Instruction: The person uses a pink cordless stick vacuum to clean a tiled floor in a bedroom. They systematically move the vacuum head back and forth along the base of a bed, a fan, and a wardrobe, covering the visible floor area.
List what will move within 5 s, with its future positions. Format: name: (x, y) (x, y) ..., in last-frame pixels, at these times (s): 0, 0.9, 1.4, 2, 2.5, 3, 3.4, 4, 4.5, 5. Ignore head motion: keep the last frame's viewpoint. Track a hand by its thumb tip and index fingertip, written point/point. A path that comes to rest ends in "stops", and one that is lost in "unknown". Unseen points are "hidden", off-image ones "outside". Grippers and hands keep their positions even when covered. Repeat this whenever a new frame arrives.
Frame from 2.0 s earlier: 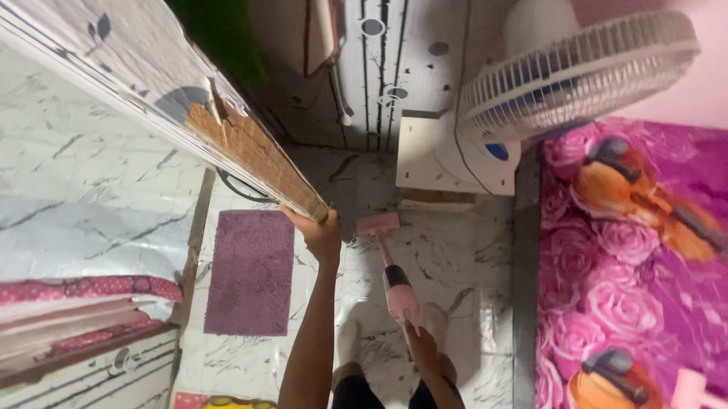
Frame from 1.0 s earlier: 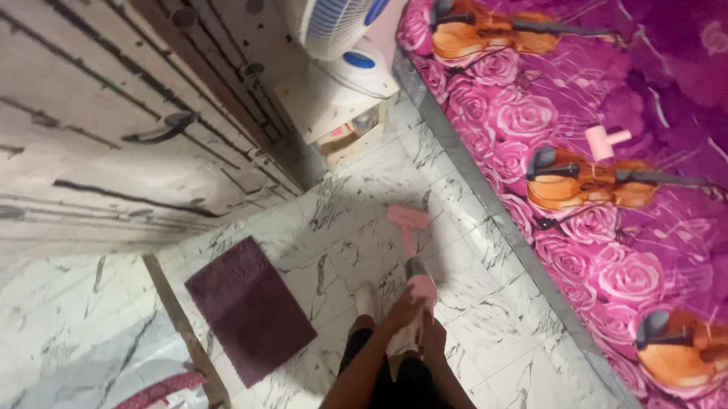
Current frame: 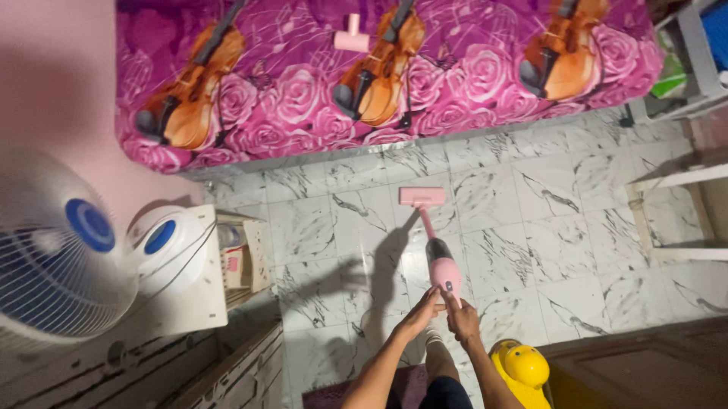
pink cordless stick vacuum: (440, 257) (396, 242) (373, 216) (354, 242) (346, 242) (358, 236) (350, 230) (359, 228) (354, 243) (346, 219)
left hand: (435, 287)/(438, 282) (405, 264)/(396, 260) (377, 239)/(373, 236) (357, 270)/(353, 265) (346, 269)/(340, 261) (369, 266)/(355, 255) (360, 260)/(342, 249) (377, 270)/(353, 246) (370, 288)/(344, 265) (360, 259)/(336, 243)
right hand: (450, 289)/(444, 302) (408, 278)/(406, 281) (383, 248)/(382, 259) (365, 279)/(361, 290) (359, 285)/(355, 283) (381, 286)/(373, 282) (378, 273)/(367, 272) (391, 268)/(386, 262) (405, 301)/(399, 299) (408, 311)/(405, 315)

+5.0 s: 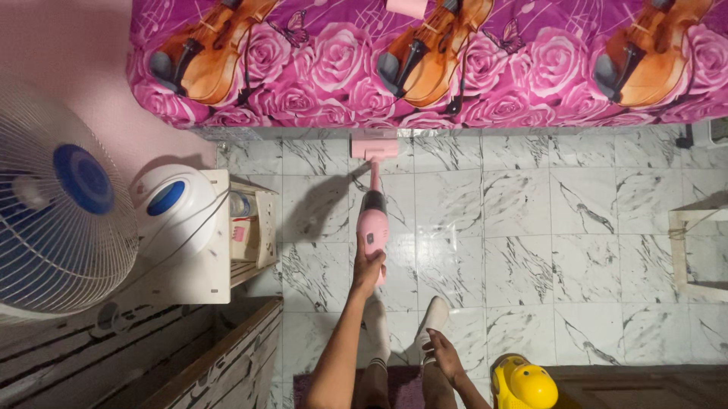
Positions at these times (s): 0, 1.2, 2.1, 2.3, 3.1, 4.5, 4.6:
pink cordless stick vacuum: (373, 210) (367, 232) (385, 216) (384, 236) (358, 236) (355, 226) (353, 237)
left hand: (383, 258)/(358, 235) (381, 273)/(355, 253) (400, 254)/(372, 238) (398, 273)/(369, 256) (370, 275)/(346, 256) (368, 263)/(343, 248) (366, 276)/(340, 259)
right hand: (429, 324)/(423, 325) (404, 260)/(401, 250) (427, 232)/(404, 234) (423, 251)/(402, 251) (376, 259)/(377, 253) (368, 249)/(376, 242) (368, 264)/(374, 255)

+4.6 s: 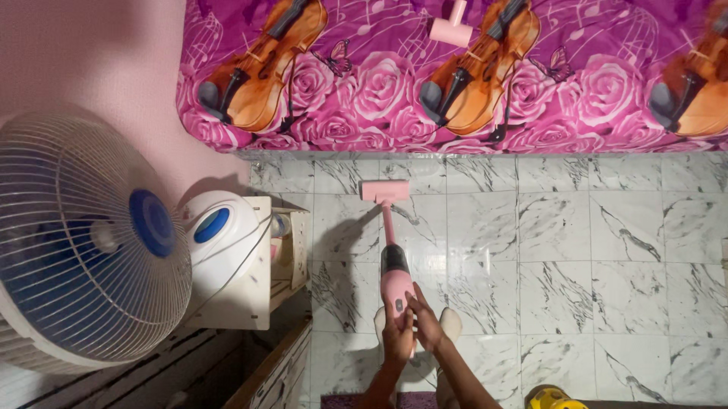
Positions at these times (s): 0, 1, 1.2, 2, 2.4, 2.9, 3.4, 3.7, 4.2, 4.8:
pink cordless stick vacuum: (395, 268) (371, 258) (367, 237) (393, 251) (395, 227) (385, 246) (385, 273) (385, 265) (405, 268) (452, 253)
left hand: (409, 310)/(382, 291) (381, 299)/(356, 281) (378, 277)/(355, 260) (406, 296)/(383, 278) (408, 265)/(383, 249) (395, 289)/(373, 271) (399, 317)/(374, 299) (398, 308)/(372, 291) (420, 308)/(392, 290) (474, 289)/(441, 267)
right hand: (410, 297)/(414, 285) (384, 286)/(390, 276) (381, 263)/(387, 252) (408, 281)/(411, 269) (409, 252)/(411, 243) (398, 274)/(403, 264) (401, 301)/(403, 289) (398, 290)/(402, 279) (419, 290)/(421, 281) (469, 273)/(466, 265)

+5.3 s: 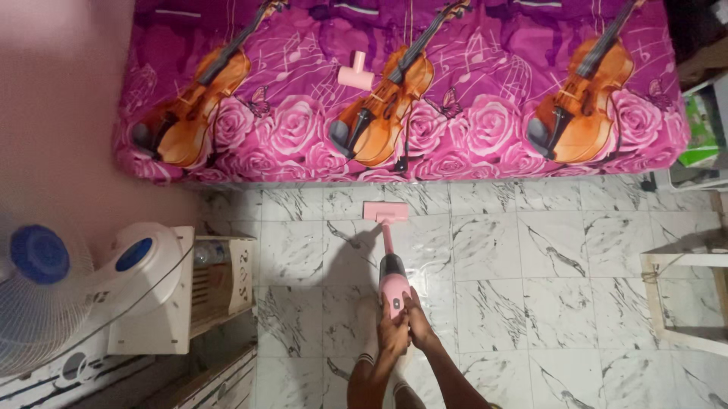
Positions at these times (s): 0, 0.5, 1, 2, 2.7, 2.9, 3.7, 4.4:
pink cordless stick vacuum: (392, 274) (400, 251) (429, 243) (470, 230) (465, 224) (464, 229) (454, 229) (442, 240)
left hand: (407, 311)/(380, 288) (408, 287)/(386, 265) (435, 286)/(413, 259) (482, 277)/(455, 251) (471, 258)/(449, 237) (471, 263)/(449, 243) (455, 259)/(440, 248) (442, 272)/(429, 261)
right hand: (405, 293)/(410, 286) (410, 273)/(413, 268) (437, 267)/(441, 263) (484, 253)/(477, 248) (475, 244)/(473, 239) (474, 250)/(473, 249) (465, 250)/(466, 248) (452, 262)/(456, 257)

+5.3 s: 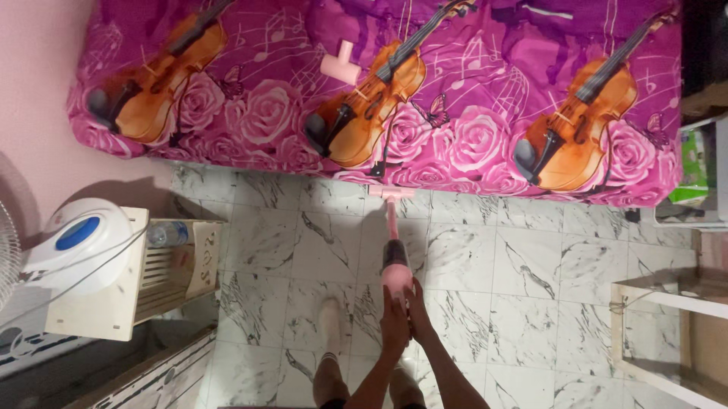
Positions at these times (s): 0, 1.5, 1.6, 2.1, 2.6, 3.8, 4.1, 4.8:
pink cordless stick vacuum: (395, 261) (347, 257) (355, 255) (412, 292) (438, 290) (469, 295) (508, 284) (533, 295)
left hand: (395, 300)/(384, 286) (341, 292)/(332, 277) (351, 290)/(341, 275) (415, 327)/(400, 309) (435, 318)/(421, 300) (458, 324)/(447, 303) (510, 311)/(492, 287) (543, 312)/(524, 300)
right hand: (407, 288)/(413, 279) (356, 284)/(364, 277) (365, 282)/(372, 275) (423, 316)/(425, 304) (448, 308)/(448, 298) (471, 327)/(468, 318) (507, 339)/(496, 332) (524, 345)/(528, 340)

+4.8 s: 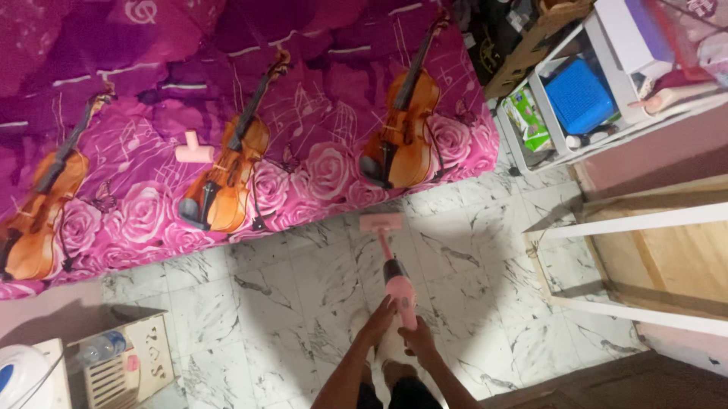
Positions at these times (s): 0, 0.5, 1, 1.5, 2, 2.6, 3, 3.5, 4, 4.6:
pink cordless stick vacuum: (395, 276) (403, 264) (421, 243) (430, 261) (431, 261) (433, 264) (435, 266) (429, 246) (445, 269) (420, 229)
left hand: (400, 288)/(395, 281) (424, 293)/(407, 285) (451, 289)/(440, 280) (414, 283)/(411, 282) (407, 298)/(411, 297) (402, 302)/(405, 301) (406, 295)/(411, 291) (414, 290)/(410, 284) (412, 297)/(409, 292) (407, 300)/(406, 294)
right hand: (397, 321)/(403, 314) (412, 306)/(414, 303) (438, 285)/(439, 284) (445, 298)/(446, 297) (451, 298)/(451, 293) (452, 299)/(453, 295) (455, 300)/(455, 297) (448, 282)/(448, 278) (469, 309)/(468, 305) (435, 269)/(439, 268)

